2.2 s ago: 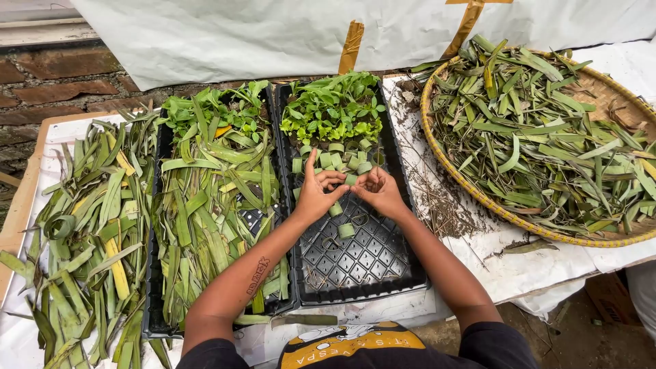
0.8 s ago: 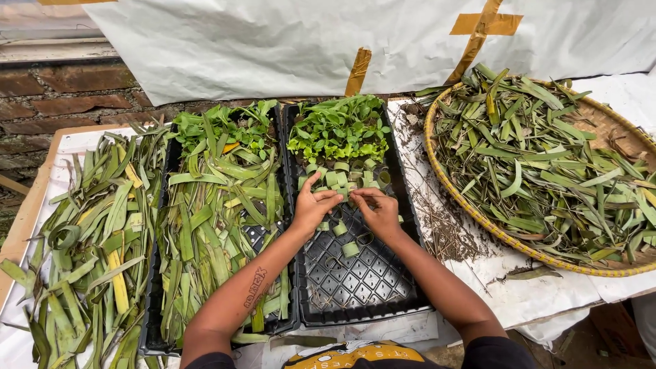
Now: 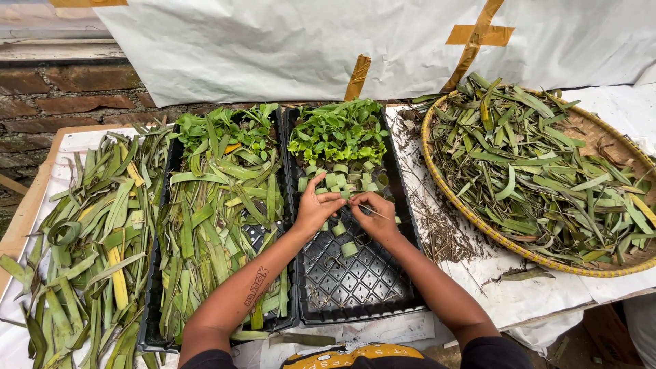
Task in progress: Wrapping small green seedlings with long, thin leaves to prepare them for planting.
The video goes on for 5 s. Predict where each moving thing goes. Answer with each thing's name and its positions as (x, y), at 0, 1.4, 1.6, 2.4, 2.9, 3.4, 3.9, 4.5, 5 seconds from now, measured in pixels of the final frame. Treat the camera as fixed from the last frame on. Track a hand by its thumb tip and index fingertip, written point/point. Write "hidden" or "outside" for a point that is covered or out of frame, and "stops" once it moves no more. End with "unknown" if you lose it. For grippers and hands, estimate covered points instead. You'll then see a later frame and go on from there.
thin wooden stick: (373, 212) (362, 206) (363, 206) (366, 213) (367, 201) (382, 197) (381, 193) (375, 199) (379, 191)

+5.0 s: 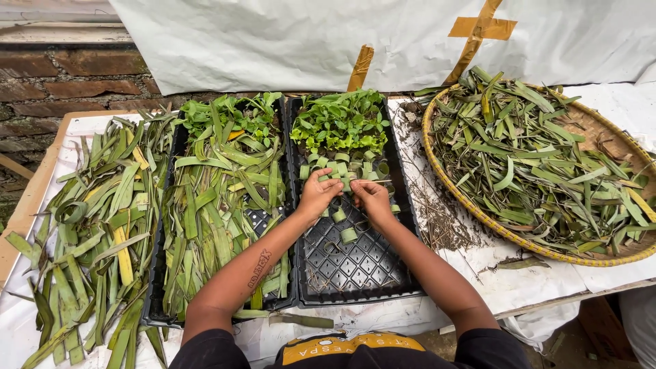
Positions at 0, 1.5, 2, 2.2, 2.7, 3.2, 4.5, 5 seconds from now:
small rolled green leaf ring: (346, 183) (345, 186) (345, 186) (346, 186) (345, 185) (350, 186) (350, 191) (348, 202)
left hand: (341, 185)/(330, 170) (343, 190)/(331, 170) (344, 189)/(330, 172) (345, 189)/(331, 174) (344, 187)/(332, 175) (347, 188)/(334, 173) (351, 195)/(342, 172) (352, 203)/(346, 181)
right hand: (352, 180)/(351, 184) (348, 181)/(347, 180) (350, 186)/(350, 185) (348, 187)/(350, 185) (352, 182)/(352, 177) (356, 178)/(359, 190) outside unknown

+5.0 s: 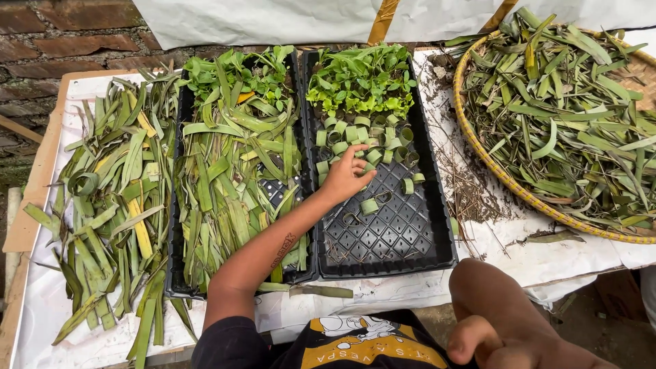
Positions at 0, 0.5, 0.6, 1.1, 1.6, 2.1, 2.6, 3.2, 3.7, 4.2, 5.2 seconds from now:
small rolled green leaf ring: (368, 168) (373, 173) (372, 184) (355, 180) (355, 180) (355, 180) (355, 180) (355, 180) (355, 180) hidden hidden
long green leaf strip: (268, 162) (268, 162) (268, 162) (268, 162) (268, 162) (268, 162) (268, 144) (260, 129) (347, 148) (354, 167) (348, 158)
thin wooden stick: hidden hidden (634, 304) hidden hidden hidden hidden hidden hidden hidden (386, 160)
left hand: (372, 170)/(366, 146) (374, 175)/(377, 157) (369, 184)/(380, 169) (331, 160)/(333, 152) (316, 165)/(300, 139) (265, 155)/(271, 140) (259, 137)/(264, 115) (261, 133)/(246, 101) (347, 148)/(321, 109) (336, 143)/(339, 120) (341, 140)/(316, 109)

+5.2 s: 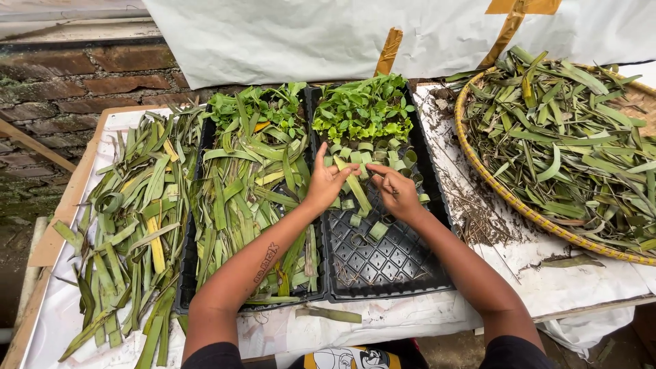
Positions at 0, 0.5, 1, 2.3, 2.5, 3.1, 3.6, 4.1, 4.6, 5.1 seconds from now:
long green leaf strip: (355, 186) (362, 204) (362, 175) (357, 181) (357, 185) (362, 195) (369, 192) (365, 185) (367, 189) (371, 181)
left hand: (348, 171)/(324, 144) (369, 194)/(354, 151) (355, 177)/(343, 156) (353, 178)/(340, 149) (354, 178)/(345, 152) (364, 185)/(364, 168) (361, 195)/(372, 176) (359, 183)/(356, 164) (362, 186)/(362, 167) (356, 179)/(349, 157)
right hand: (373, 178)/(387, 195) (366, 180)/(391, 186) (370, 183)/(398, 197) (367, 190)/(391, 199) (368, 183)/(390, 195) (362, 193)/(388, 193) (373, 187)/(391, 188) (376, 177)/(394, 185) (371, 187)/(393, 194) (381, 174)/(399, 190)

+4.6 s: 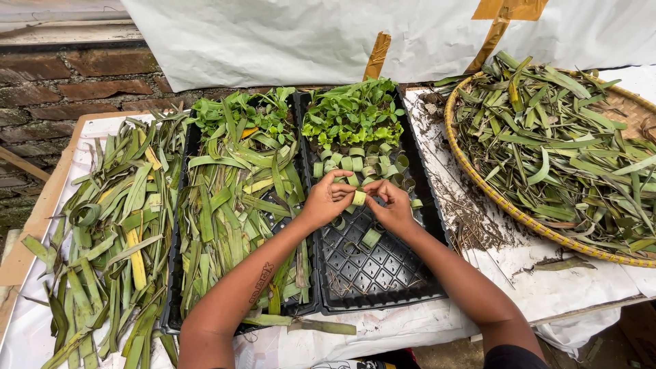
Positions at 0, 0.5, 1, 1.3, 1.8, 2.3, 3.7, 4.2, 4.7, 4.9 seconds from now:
thin wooden stick: hidden hidden hidden hidden hidden (412, 178) (388, 217) (388, 198) (385, 202) (375, 231)
left hand: (354, 195)/(353, 175) (347, 187)/(340, 165) (342, 182)/(331, 157) (346, 185)/(339, 160) (353, 198)/(363, 176) (360, 206)/(356, 167) (351, 194)/(345, 166) (354, 197)/(348, 165) (353, 196)/(355, 170) (353, 198)/(358, 175)
right hand: (363, 195)/(385, 202) (372, 181)/(391, 198) (382, 179)/(391, 203) (371, 183)/(358, 203) (365, 193)/(384, 199) (371, 189)/(400, 195) (364, 198)/(384, 215) (359, 201)/(387, 205) (361, 195)/(387, 208) (360, 198)/(374, 215)

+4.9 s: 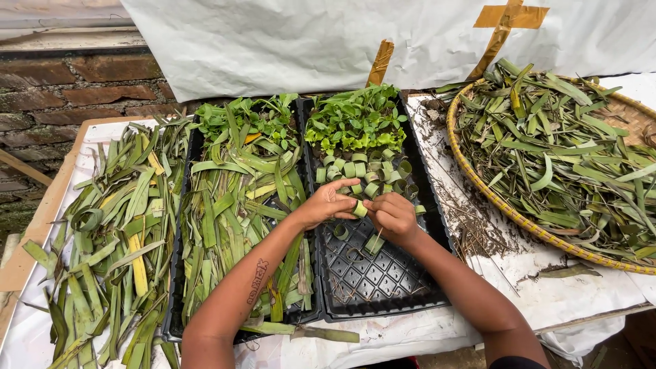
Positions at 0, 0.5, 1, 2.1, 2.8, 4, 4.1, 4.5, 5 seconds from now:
long green leaf strip: (360, 209) (357, 201) (357, 198) (360, 197) (361, 198) (359, 206) (358, 206) (367, 199) (367, 196)
thin wooden stick: (378, 236) (387, 210) (382, 201) hidden hidden (379, 221) (375, 231) (383, 228) (385, 210)
left hand: (356, 203)/(360, 180) (353, 202)/(348, 169) (349, 199)/(357, 175) (351, 199)/(339, 172) (354, 198)/(355, 191) (352, 195)/(347, 170) (353, 194)/(345, 168) (357, 200)/(354, 172) (359, 202)/(357, 171)
right hand: (363, 203)/(377, 220) (366, 198)/(387, 213) (358, 204)/(386, 211) (358, 206)/(388, 215) (365, 200)/(391, 206) (360, 212)/(388, 224) (359, 213)/(383, 227) (363, 205)/(386, 222) (363, 203)/(392, 218)

